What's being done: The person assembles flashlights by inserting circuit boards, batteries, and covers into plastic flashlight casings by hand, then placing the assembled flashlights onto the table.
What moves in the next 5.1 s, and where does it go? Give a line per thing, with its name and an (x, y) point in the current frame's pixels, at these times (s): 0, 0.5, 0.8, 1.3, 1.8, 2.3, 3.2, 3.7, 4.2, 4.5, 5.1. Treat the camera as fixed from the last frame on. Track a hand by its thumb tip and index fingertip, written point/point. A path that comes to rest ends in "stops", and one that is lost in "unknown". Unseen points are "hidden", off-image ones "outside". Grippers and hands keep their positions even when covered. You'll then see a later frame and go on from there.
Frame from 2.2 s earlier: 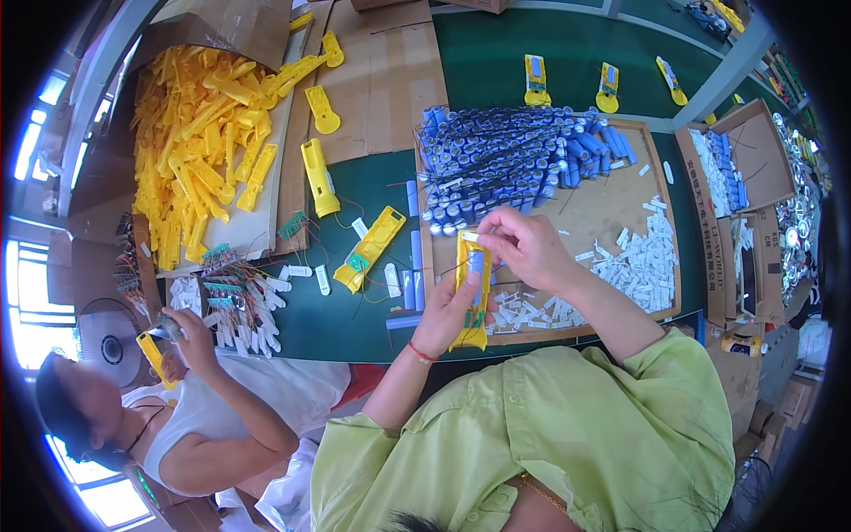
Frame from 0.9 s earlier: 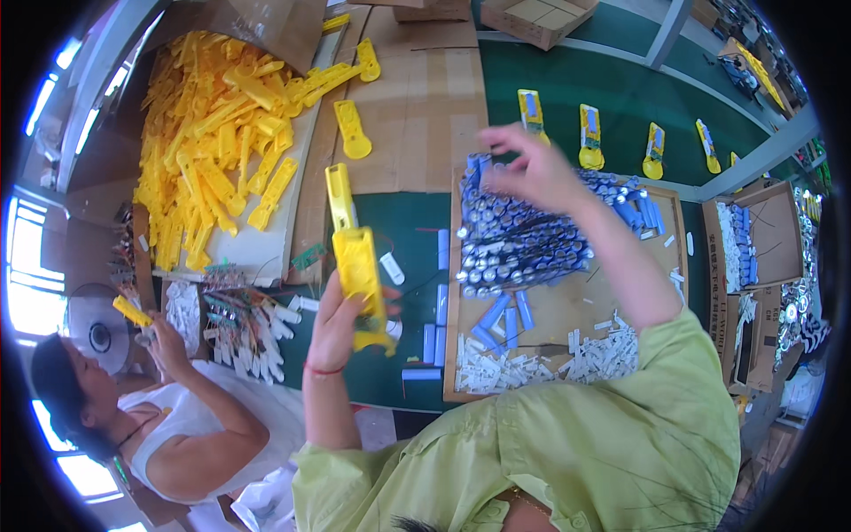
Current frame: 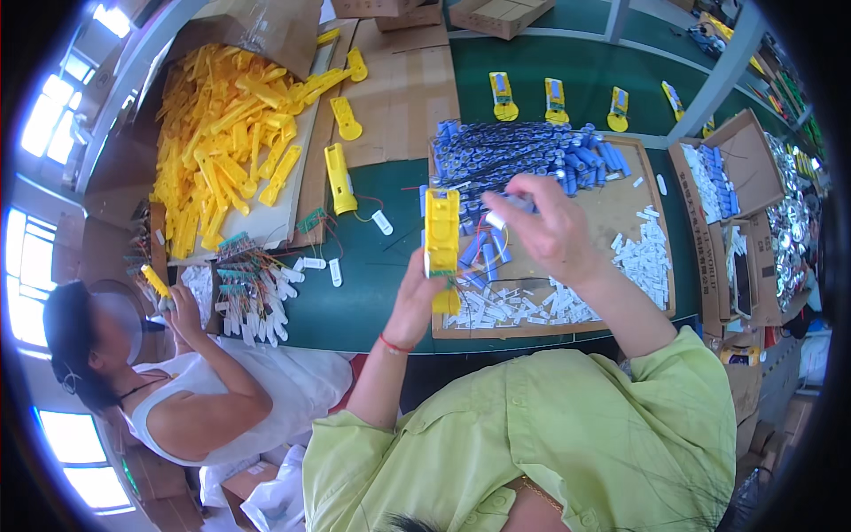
yellow flashlight casing: (441, 246) (472, 269) (500, 287) (473, 252) (455, 247) (445, 261) (478, 275) (489, 293) (476, 287) (480, 281) (483, 264)
blue cylindrical battery: hidden hidden hidden (503, 244) (503, 244) (510, 249) (491, 247) (497, 284) (483, 273) (479, 265) (487, 246)
small white plastic cover: hidden hidden hidden hidden hidden hidden hidden hidden (576, 264) (551, 250) (490, 220)
left hand: (444, 282)/(440, 245) (483, 312)/(471, 271) (492, 329)/(488, 290) (483, 283)/(468, 239) (461, 264)/(449, 234) (448, 274)/(440, 246) (473, 292)/(473, 267) (486, 289)/(497, 279) (472, 273)/(485, 269) (475, 256)/(492, 259) (493, 252)/(489, 248)
right hand: (513, 219)/(499, 197) (494, 234)/(488, 215) (487, 224)/(485, 262) (494, 219)/(499, 233) (464, 280)/(478, 282) (511, 258)/(515, 246) (485, 298)/(471, 285) (496, 258)/(491, 233) (578, 267)/(580, 259) (582, 247)/(583, 241) (497, 220)/(502, 211)

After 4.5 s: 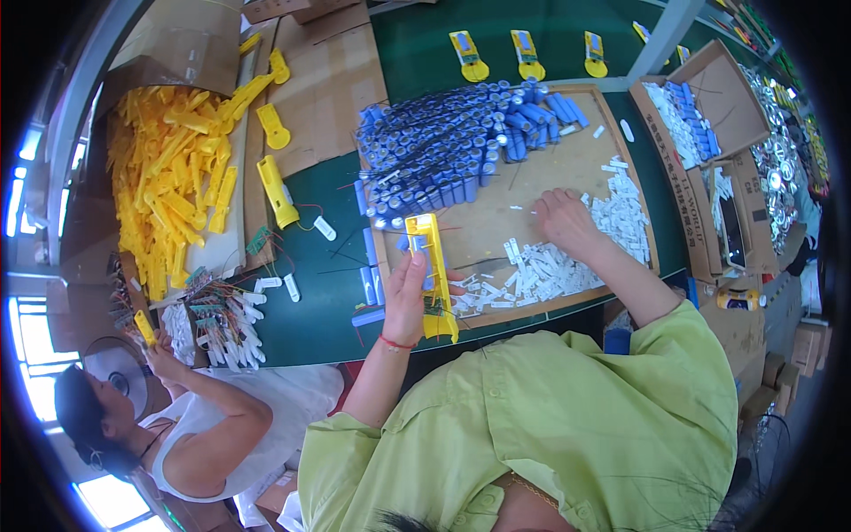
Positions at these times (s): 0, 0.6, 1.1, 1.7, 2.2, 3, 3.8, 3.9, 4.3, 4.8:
yellow flashlight casing: (431, 274) (428, 255) (416, 219) (365, 144) (457, 65) stops
yellow flashlight casing: hidden hidden hidden (296, 188) (327, 176) (323, 212) (338, 218) (338, 218) (356, 221) (397, 236)
blue cylindrical battery: (422, 262) (427, 238) (413, 198) (363, 127) (443, 62) hidden hidden hidden hidden hidden
small white plastic cover: (506, 225) (423, 210) (413, 171) (362, 99) hidden hidden hidden hidden hidden hidden
left hand: (414, 254)/(437, 249) (434, 244)/(432, 238) (416, 204)/(419, 202) (340, 139)/(340, 141) (340, 192)/(320, 190) (339, 231)/(331, 207) (382, 248)/(354, 224) (380, 245)/(353, 223) (406, 255)/(369, 227) (432, 278)/(400, 245)
right hand: (543, 213)/(543, 207) (431, 209)/(435, 198) (403, 165)/(404, 157) (366, 88)/(358, 93) (437, 33)/(439, 27) (401, 139)/(401, 135) (404, 219)/(414, 173) (410, 219)/(422, 175) (398, 248)/(393, 215) (409, 213)/(412, 205)

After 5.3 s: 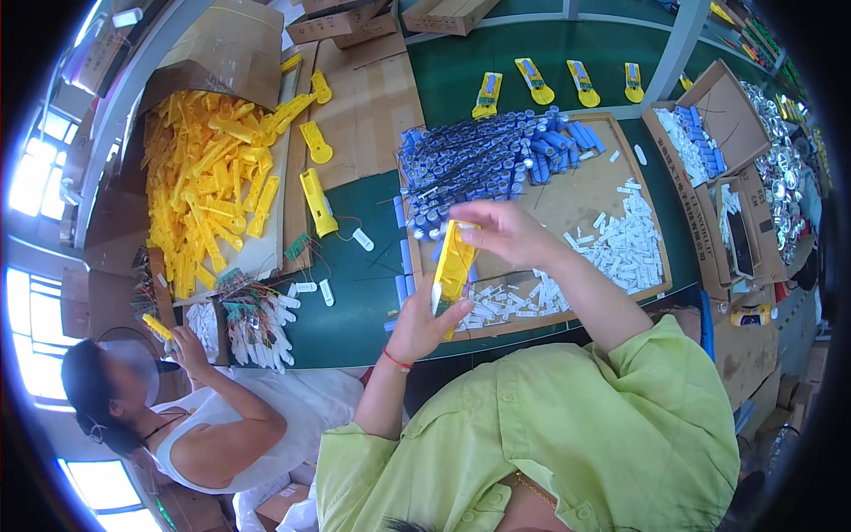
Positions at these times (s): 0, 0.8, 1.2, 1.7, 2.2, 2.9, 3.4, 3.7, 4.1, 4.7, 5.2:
yellow flashlight casing: (453, 269) (430, 238) (400, 258) (418, 255) (444, 262) (464, 276) (462, 265) (457, 257) (418, 222) (450, 98) (464, 94)
yellow flashlight casing: (318, 202) (318, 202) (318, 202) (318, 202) (318, 202) (318, 202) (318, 202) (318, 202) (318, 202) (321, 199) (339, 194)
blue cylindrical battery: (464, 262) (464, 262) (464, 262) (465, 245) (448, 255) (457, 264) (460, 254) (460, 245) (417, 211) (447, 88) hidden
small white plastic cover: hidden hidden hidden hidden hidden (563, 246) (472, 221) (451, 214) (410, 181) hidden hidden
left hand: (470, 305)/(452, 280) (432, 262)/(423, 236) (405, 270)/(404, 254) (422, 271)/(417, 251) (444, 279)/(439, 257) (453, 265)/(466, 265) (461, 262)/(466, 253) (462, 259)/(462, 247) (424, 219)/(428, 215) (334, 214)/(311, 206) (326, 203)/(345, 186)
right hand: (459, 228)/(457, 222) (440, 246)/(449, 247) (448, 280)/(451, 277) (467, 254)/(465, 223) (451, 264)/(452, 238) (564, 256)/(572, 246) (485, 225)/(480, 218) (460, 214)/(460, 207) (437, 201)/(439, 201) (462, 107)/(477, 104) (408, 283)/(395, 264)

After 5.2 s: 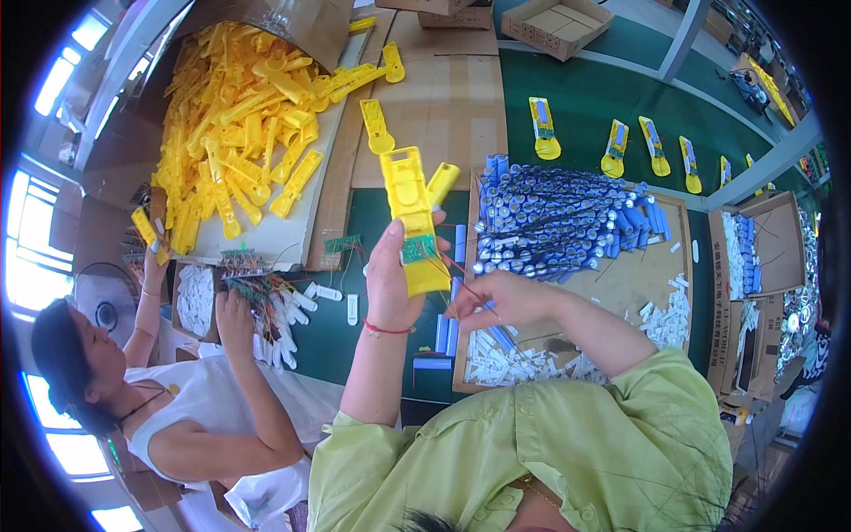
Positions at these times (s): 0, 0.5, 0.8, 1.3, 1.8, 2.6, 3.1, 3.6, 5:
yellow flashlight casing: (414, 219) (485, 297) (511, 335) (535, 370) (519, 326) (480, 314) (451, 323) (496, 323) (511, 342)
blue cylindrical battery: hidden hidden hidden hidden hidden (510, 307) (514, 316) (513, 332) (516, 339)
left hand: (394, 225)/(419, 207) (491, 342)/(491, 308) (512, 363)/(506, 334) (510, 371)/(526, 366) (501, 336)/(514, 311) (475, 325)/(477, 302) (451, 333)/(456, 316) (494, 342)/(495, 315) (511, 361)/(511, 336)
right hand: (464, 340)/(449, 308) (533, 295)/(529, 265) (552, 291)/(544, 289) (552, 287)/(540, 305) (538, 308)/(542, 311) (487, 357)/(496, 359) (526, 313)/(522, 300) (506, 334)/(509, 318) (549, 318)/(561, 306)

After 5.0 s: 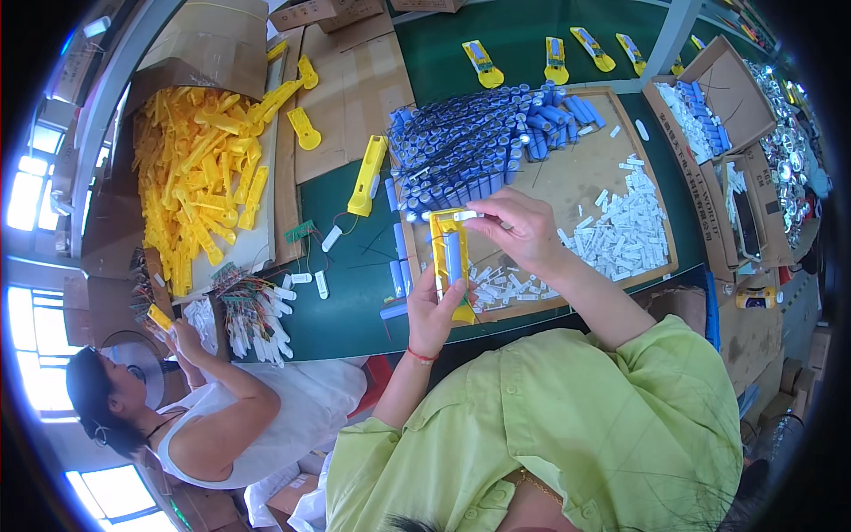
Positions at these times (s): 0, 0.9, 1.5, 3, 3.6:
yellow flashlight casing: (451, 262) (462, 273) (453, 268) (449, 71) (449, 71)
yellow flashlight casing: (368, 176) (368, 176) (368, 176) (307, 173) (427, 226)
blue cylindrical battery: (453, 257) (467, 266) (458, 253) (444, 60) (444, 60)
left hand: (461, 283)/(457, 260) (471, 297)/(463, 264) (452, 280)/(460, 263) (305, 190)/(334, 174) (446, 271)/(435, 240)
right hand: (471, 223)/(476, 207) (471, 229)/(468, 216) (462, 217)/(457, 214) (415, 287)/(411, 287) (444, 196)/(439, 187)

